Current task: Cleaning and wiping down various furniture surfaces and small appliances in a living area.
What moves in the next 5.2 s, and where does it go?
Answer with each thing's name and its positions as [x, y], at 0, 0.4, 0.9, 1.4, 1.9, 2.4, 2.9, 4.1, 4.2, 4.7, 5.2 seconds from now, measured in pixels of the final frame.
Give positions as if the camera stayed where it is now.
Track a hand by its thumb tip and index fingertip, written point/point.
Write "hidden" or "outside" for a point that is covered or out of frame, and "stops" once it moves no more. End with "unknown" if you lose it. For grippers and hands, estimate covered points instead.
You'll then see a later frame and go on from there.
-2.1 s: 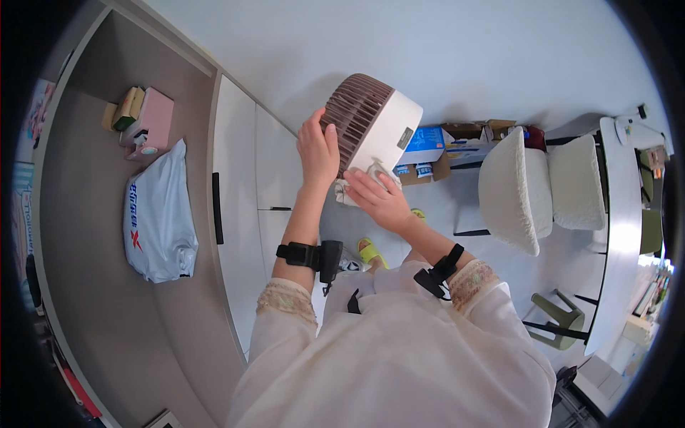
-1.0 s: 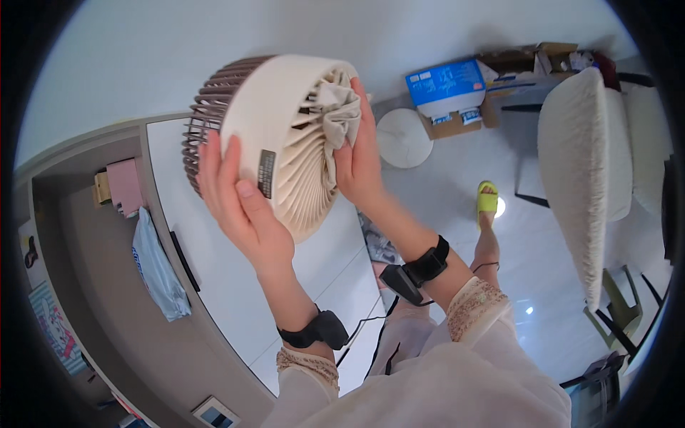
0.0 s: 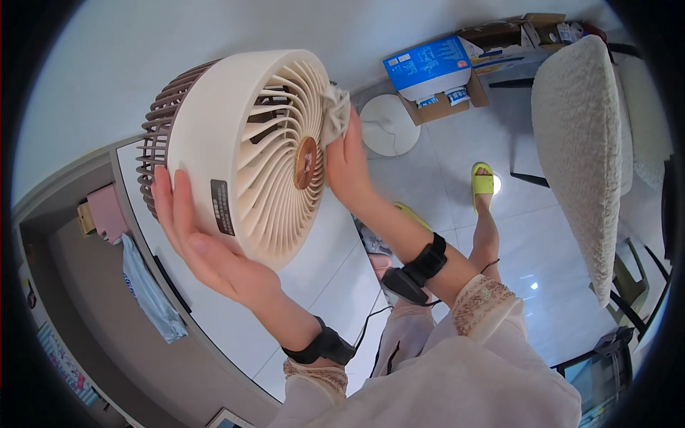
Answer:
off-white cleaning cloth: [334, 116] [320, 214] [412, 281] [409, 283] [366, 290] [389, 210] [361, 144] [416, 110] [407, 113] [403, 131] [375, 128]
gray fan power cord: [389, 135] [389, 135] [389, 135] [389, 135] [389, 135] [389, 135] hidden [399, 137] [400, 136] [373, 146] [374, 143]
left hand: [186, 237]/[178, 169] [193, 242]/[187, 171] [234, 247]/[205, 198] [393, 301]/[360, 253] [341, 274]/[359, 256] [363, 222]/[361, 218] [339, 153]/[358, 131] [398, 146]/[396, 145] [402, 144]/[399, 144] [368, 153]/[367, 151] [368, 149]/[367, 146]
right hand: [334, 130]/[334, 99] [319, 215]/[320, 179] [445, 248]/[361, 236] [465, 222]/[401, 254] [367, 305]/[362, 288] [393, 206]/[391, 186] [370, 157]/[359, 141] [417, 110]/[416, 99] [408, 115]/[405, 101] [400, 144]/[393, 134] [374, 141]/[365, 132]

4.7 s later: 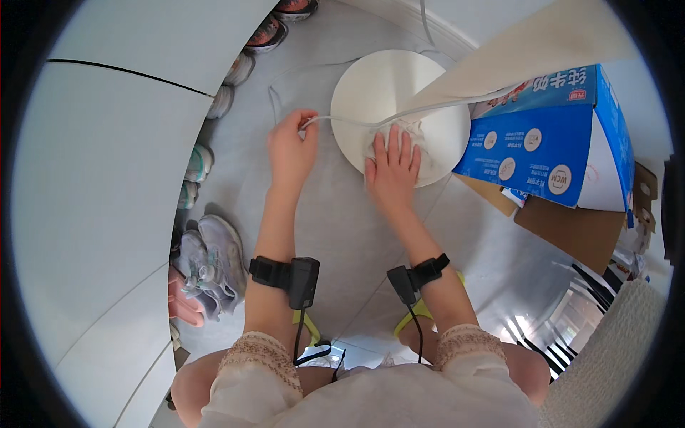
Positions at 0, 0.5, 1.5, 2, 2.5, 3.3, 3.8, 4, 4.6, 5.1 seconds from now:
off-white cleaning cloth: [398, 148] [362, 98] [437, 128] [428, 128] [420, 87] [379, 150] [374, 101] [408, 88] [369, 85] [389, 170]
gray fan power cord: [332, 119] [341, 116] [437, 105] [420, 96] [413, 101] [346, 67] [376, 38] [370, 31] [383, 42] [385, 88]
left hand: [312, 122]/[311, 117] [322, 114]/[324, 109] [427, 112]/[408, 79] [407, 111]/[398, 87] [398, 114]/[394, 96] [291, 58]/[278, 51] [327, 16]/[320, 6] [328, 10]/[327, 3] [339, 33]/[348, 22] [351, 93]/[353, 71]
right hand: [369, 161]/[379, 136] [334, 115]/[339, 88] [404, 132]/[414, 110] [395, 136]/[403, 113] [392, 93]/[393, 70] [353, 165]/[361, 141] [343, 92]/[376, 75] [381, 65]/[419, 70] [344, 104]/[332, 84] [381, 199]/[368, 192]

